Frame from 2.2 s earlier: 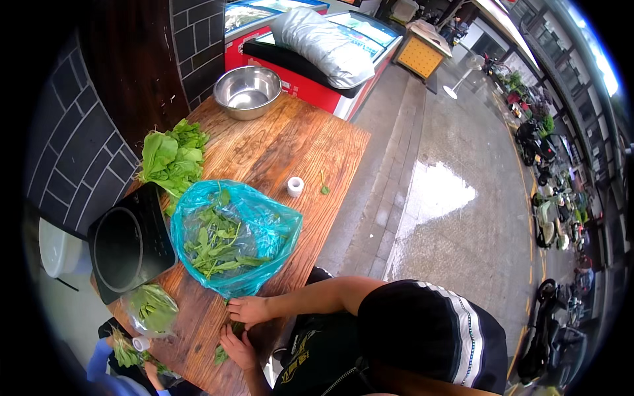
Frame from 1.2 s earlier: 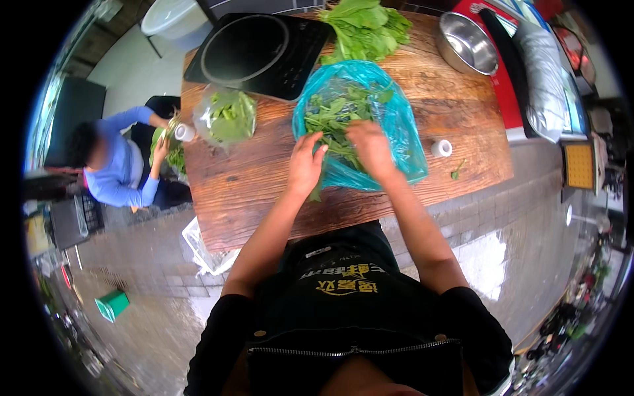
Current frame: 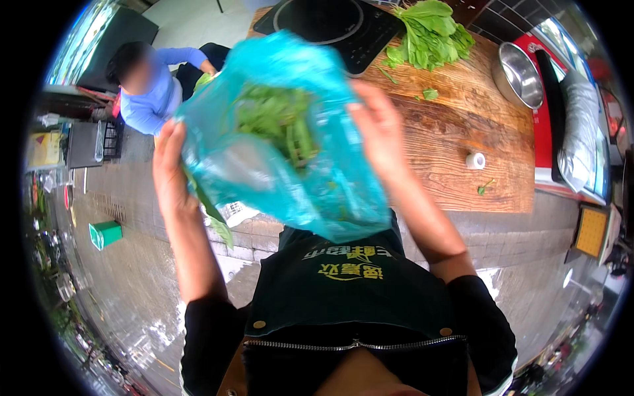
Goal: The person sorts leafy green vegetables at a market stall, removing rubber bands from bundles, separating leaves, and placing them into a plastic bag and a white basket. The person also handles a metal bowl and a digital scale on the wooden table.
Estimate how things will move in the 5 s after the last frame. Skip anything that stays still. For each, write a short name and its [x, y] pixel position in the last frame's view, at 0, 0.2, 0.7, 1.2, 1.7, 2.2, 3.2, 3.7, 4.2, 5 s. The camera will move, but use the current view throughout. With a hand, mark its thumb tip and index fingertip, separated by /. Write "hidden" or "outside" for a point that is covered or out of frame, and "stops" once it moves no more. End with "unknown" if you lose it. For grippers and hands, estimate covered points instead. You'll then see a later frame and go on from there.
teal plastic bag of leaves: [279, 137] [252, 154] stops
left hand: [182, 125]/[185, 117] [185, 155]/[187, 155] [151, 149]/[155, 138] [316, 123]/[321, 108] [388, 76]/[390, 70] [248, 157]/[249, 146] [323, 166]/[325, 154] [289, 155]/[289, 149] [255, 181]/[250, 174] [254, 193]/[248, 184]
right hand: [349, 106]/[346, 88] [294, 134]/[290, 122] [354, 173]/[357, 171] [420, 100]/[424, 93] [429, 87]/[428, 83] [304, 125]/[301, 116] [377, 173]/[378, 168] [327, 168]/[328, 163] [353, 50]/[352, 48] [422, 29]/[419, 4]

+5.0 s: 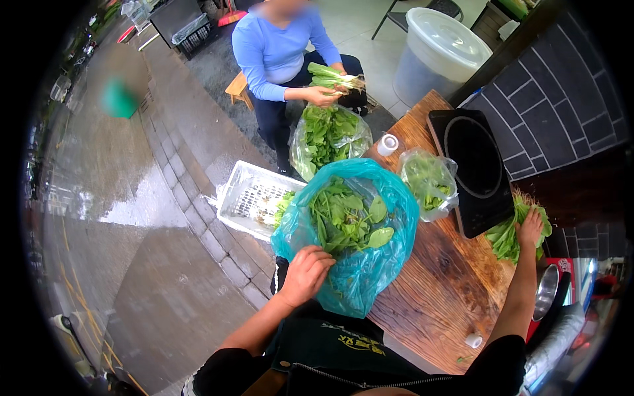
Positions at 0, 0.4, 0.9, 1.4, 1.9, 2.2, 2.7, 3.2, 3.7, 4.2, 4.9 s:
bundle of leafy greens with roots: [517, 228] [518, 224] [517, 272] [440, 305] stops
bundle of leafy greens with roots: hidden hidden [506, 227] [506, 227] [510, 244] [476, 302] [462, 296] [433, 296] [416, 306] [418, 316] [411, 322]
bundle of leafy greens with roots: hidden hidden [528, 237] [528, 237] [521, 253] [514, 296] [477, 314] stops
clear plastic tie strip: hidden hidden hidden hidden hidden hidden [463, 264] [435, 263] [422, 266] [504, 303] [507, 277]
left hand: [327, 268]/[332, 260] [333, 275]/[339, 267] [379, 280]/[388, 277] [490, 264]/[494, 256] [506, 255]/[500, 236] [467, 297]/[466, 278] [467, 280]/[471, 258] [434, 273]/[438, 265] [415, 279]/[425, 260] [429, 278]/[429, 270] [409, 289]/[412, 259]
right hand: [519, 225]/[534, 207] [515, 224]/[531, 206] [521, 279]/[534, 267] [534, 236]/[549, 235] [524, 256]/[530, 251] [522, 307]/[523, 299] [511, 301]/[512, 289] [460, 270]/[457, 270] [500, 256]/[497, 257] [559, 328]/[554, 328] [553, 306]/[557, 296]

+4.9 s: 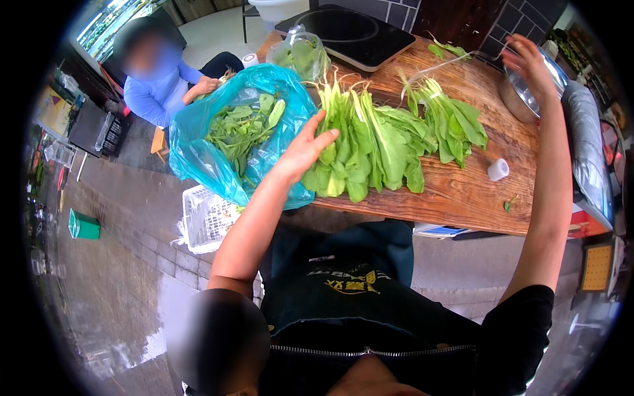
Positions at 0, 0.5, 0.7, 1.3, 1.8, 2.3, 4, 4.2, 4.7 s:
bundle of leafy greens with roots: [406, 137] [406, 137] [432, 134] [404, 126] [437, 101] [400, 113] [342, 129] [350, 144] [363, 140]
bundle of leafy greens with roots: [352, 144] [369, 141] [389, 117] [359, 156] [348, 157] stops
clear plastic tie strip: [446, 64] [387, 77] [387, 77] [387, 77] hidden hidden hidden hidden hidden
clear plastic tie strip: hidden hidden hidden hidden [426, 66] [385, 69] hidden [337, 107] [355, 106]
left hand: [337, 132]/[326, 114] [362, 170]/[345, 140] [400, 149]/[375, 119] [364, 147]/[358, 134] [357, 154]/[353, 141] [379, 82]/[391, 75] [373, 115]/[364, 101] [346, 103]/[335, 91] [358, 110]/[343, 92]
right hand: [517, 41]/[513, 37] [405, 146]/[393, 126] [425, 109]/[417, 91] [408, 104]/[400, 99] [432, 78]/[440, 58] [405, 81]/[394, 74] [391, 122]/[396, 117] [392, 100]/[395, 93] [370, 120]/[373, 118]

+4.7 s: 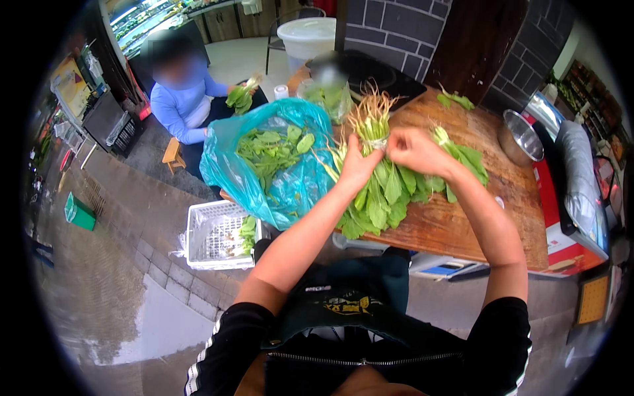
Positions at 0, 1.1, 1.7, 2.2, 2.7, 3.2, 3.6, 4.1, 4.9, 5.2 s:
bundle of leafy greens with roots: [380, 173] [380, 154] [380, 164] [401, 176] [405, 190] [428, 158] [444, 187] stops
bundle of leafy greens with roots: [461, 163] [461, 163] [461, 163] [461, 163] [461, 163] [461, 163] [461, 163] [473, 169] [467, 135] [395, 155]
clear plastic tie strip: [375, 145] [384, 130] [393, 139] [409, 140] [442, 112] [495, 116] [493, 176] hidden hidden hidden
left hand: [378, 148]/[366, 131] [387, 133]/[395, 134] [398, 143]/[403, 138] [417, 151]/[410, 140] [426, 172]/[404, 129] [411, 169]/[398, 147] [394, 185]/[385, 158] [437, 132]/[422, 114] [411, 98]/[438, 111] [362, 105]/[404, 115]
right hand: [390, 156]/[392, 154] [405, 128]/[407, 122] [406, 143]/[407, 137] [414, 144]/[424, 135] [450, 81]/[451, 81] [550, 93]/[542, 89] [503, 120]/[501, 117] [466, 152]/[469, 137] [508, 127]/[507, 125] [476, 124]/[475, 118]

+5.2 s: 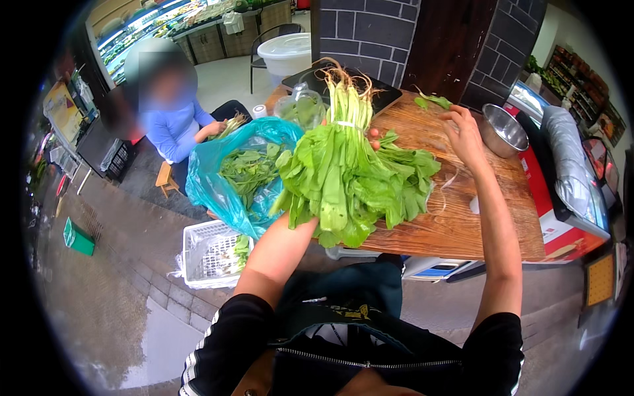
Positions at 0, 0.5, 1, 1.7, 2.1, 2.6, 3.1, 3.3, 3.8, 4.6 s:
bundle of leafy greens with roots: [339, 163] [371, 159] [360, 170] [329, 120] [316, 116] [289, 149] [339, 165] [355, 167] [364, 169] [377, 161]
clear plastic tie strip: [346, 125] [367, 120] [355, 144] hidden hidden [283, 110] [334, 128] [354, 139] [378, 131] hidden
left hand: [323, 119]/[367, 122] [347, 119]/[353, 126] [341, 139]/[353, 132] [305, 107]/[325, 100] [285, 108]/[310, 98] [272, 122]/[301, 106] [315, 116]/[341, 118] [344, 125]/[345, 112] [367, 138]/[347, 113] [382, 141]/[344, 115]
right hand: [445, 121]/[444, 115] [380, 126]/[384, 112] [379, 129]/[368, 124] [402, 113]/[394, 112] [388, 130]/[385, 129] [377, 150]/[379, 149] [377, 130]/[376, 125] [365, 129]/[371, 126] [385, 112]/[383, 122] [385, 139]/[383, 132]

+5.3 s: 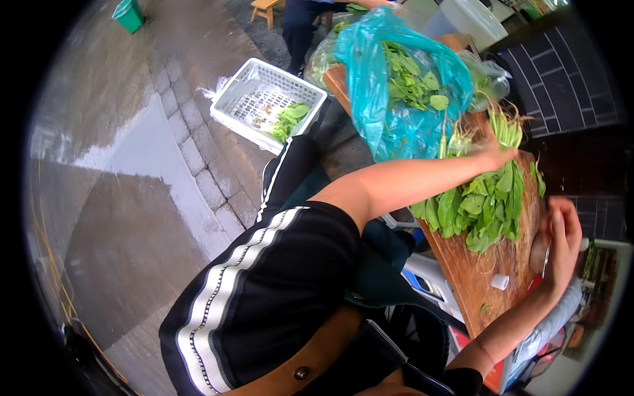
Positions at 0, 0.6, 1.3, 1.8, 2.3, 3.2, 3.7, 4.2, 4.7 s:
bundle of leafy greens with roots: [495, 188] [507, 216] [507, 223] [507, 223] [507, 223] [507, 223] [507, 223] hidden hidden
white plastic basket: [267, 105] [267, 105] [267, 105] [267, 105] [267, 105] [267, 105] [267, 105] [264, 113] [248, 133]
clear plastic tie strip: hidden hidden hidden [517, 98] [561, 174] hidden hidden hidden hidden
left hand: [511, 149]/[484, 122] [553, 171]/[544, 184] [612, 149]/[609, 168] [560, 127]/[557, 150] [537, 159]/[532, 147] [450, 209]/[458, 195] [252, 136]/[250, 138] [245, 142]/[239, 140] [264, 132]/[251, 135]
right hand: [553, 203]/[548, 194] [538, 209]/[532, 200] [520, 208]/[527, 202] [540, 155]/[536, 140] [588, 207]/[585, 202] [476, 158]/[490, 149] [462, 161]/[480, 146] [455, 162]/[473, 146] [441, 151]/[458, 133]

